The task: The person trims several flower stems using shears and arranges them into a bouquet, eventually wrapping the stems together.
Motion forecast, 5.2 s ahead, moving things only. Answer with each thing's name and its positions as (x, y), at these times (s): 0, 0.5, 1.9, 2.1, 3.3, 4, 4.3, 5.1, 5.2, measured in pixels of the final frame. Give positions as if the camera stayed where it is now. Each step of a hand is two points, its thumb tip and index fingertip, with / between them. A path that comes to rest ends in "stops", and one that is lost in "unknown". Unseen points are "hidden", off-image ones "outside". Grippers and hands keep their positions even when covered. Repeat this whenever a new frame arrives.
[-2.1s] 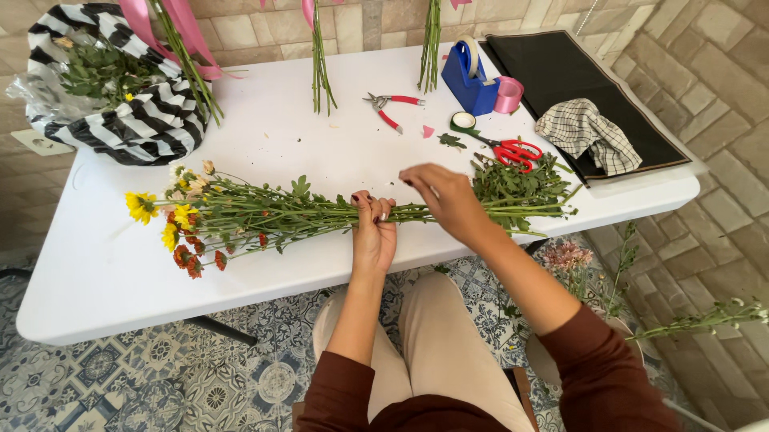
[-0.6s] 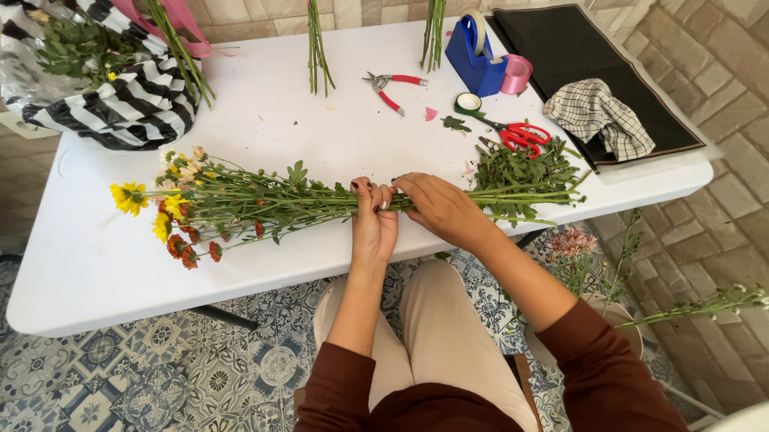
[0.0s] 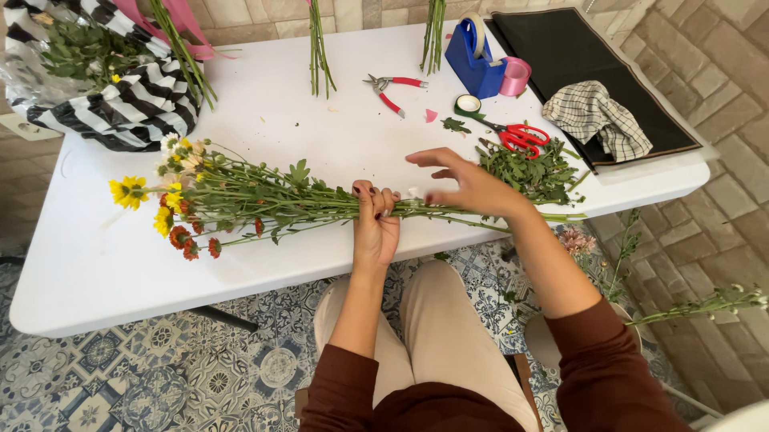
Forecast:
bouquet of yellow, orange and white flowers: (306, 203) (308, 210) (306, 210) (306, 210) (310, 175) (298, 204) (290, 209) (280, 188) (290, 175)
left hand: (354, 188)/(369, 198) (358, 192)/(370, 208) (365, 200)/(371, 223) (367, 200)/(372, 224) (385, 201)/(394, 221) (361, 174)/(369, 216) (358, 180)/(366, 220) (339, 197)/(348, 223) (346, 173)/(361, 189)
right hand: (417, 201)/(410, 158) (414, 186)/(414, 199) (413, 206)/(411, 202) (418, 202)/(418, 190) (405, 244)/(405, 242) (447, 199)/(469, 207) (437, 199)/(469, 200) (413, 223)/(421, 208) (411, 215)/(421, 198)

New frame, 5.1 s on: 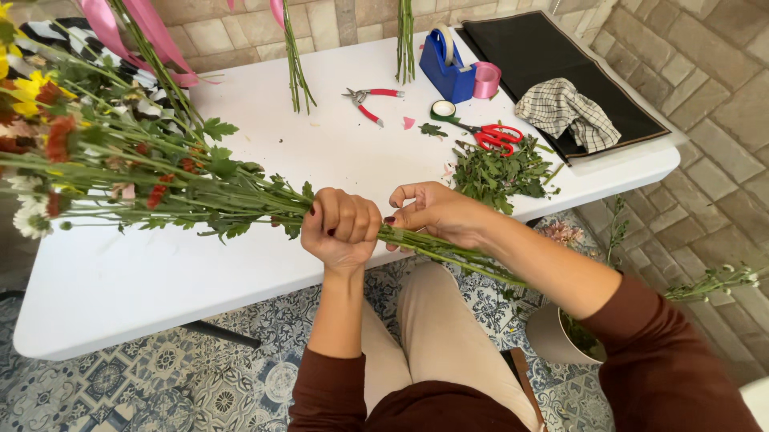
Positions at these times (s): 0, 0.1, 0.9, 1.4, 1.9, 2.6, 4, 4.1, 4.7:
bouquet of yellow, orange and white flowers: (258, 200) (266, 188) (264, 205) (248, 230) (242, 239) (226, 246) (219, 236) (212, 232) (251, 231)
left hand: (314, 205)/(326, 229) (317, 182)/(332, 196) (317, 169)/(330, 206) (316, 188)/(328, 226) (310, 209)/(317, 237) (262, 228)/(306, 230) (267, 261)/(312, 274) (269, 263)/(313, 276) (289, 205)/(323, 231)
right hand: (388, 224)/(395, 211) (385, 218)/(395, 200) (401, 184)/(389, 193) (378, 193)/(374, 169) (372, 215)/(363, 198) (365, 223)/(363, 206) (367, 272)/(364, 281) (361, 294)/(371, 302) (466, 151)/(471, 119)

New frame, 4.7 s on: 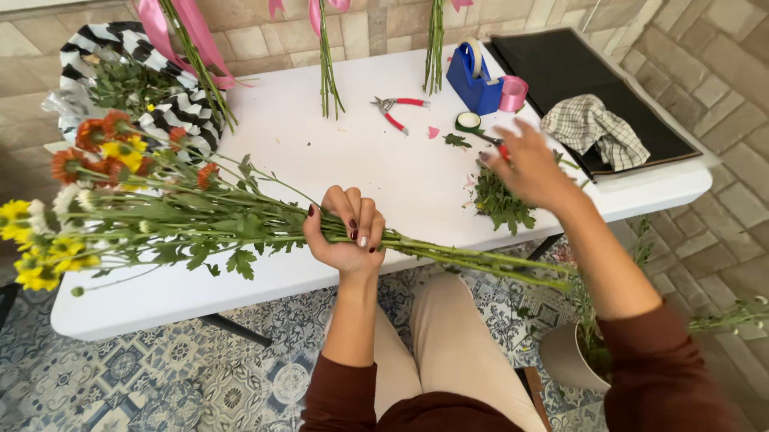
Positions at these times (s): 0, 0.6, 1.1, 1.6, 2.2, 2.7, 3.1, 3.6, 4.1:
bouquet of yellow, orange and white flowers: (276, 224) (325, 142) (317, 132) (309, 181) (236, 167) (222, 180) (248, 197) (243, 186) (245, 185)
left hand: (314, 202)/(344, 229) (387, 200)/(411, 174) (411, 215)/(412, 203) (383, 238)/(348, 213) (140, 241)/(101, 189) (148, 204)/(129, 213) (204, 229)/(194, 229) (227, 244)/(192, 229) (464, 193)/(422, 173)
right hand: (487, 160)/(493, 129) (443, 243)/(444, 259) (430, 242)/(426, 227) (420, 263)/(423, 250) (379, 198)/(372, 186) (337, 173)/(339, 183) (348, 175)/(351, 186) (351, 163)/(339, 150) (535, 205)/(527, 201)

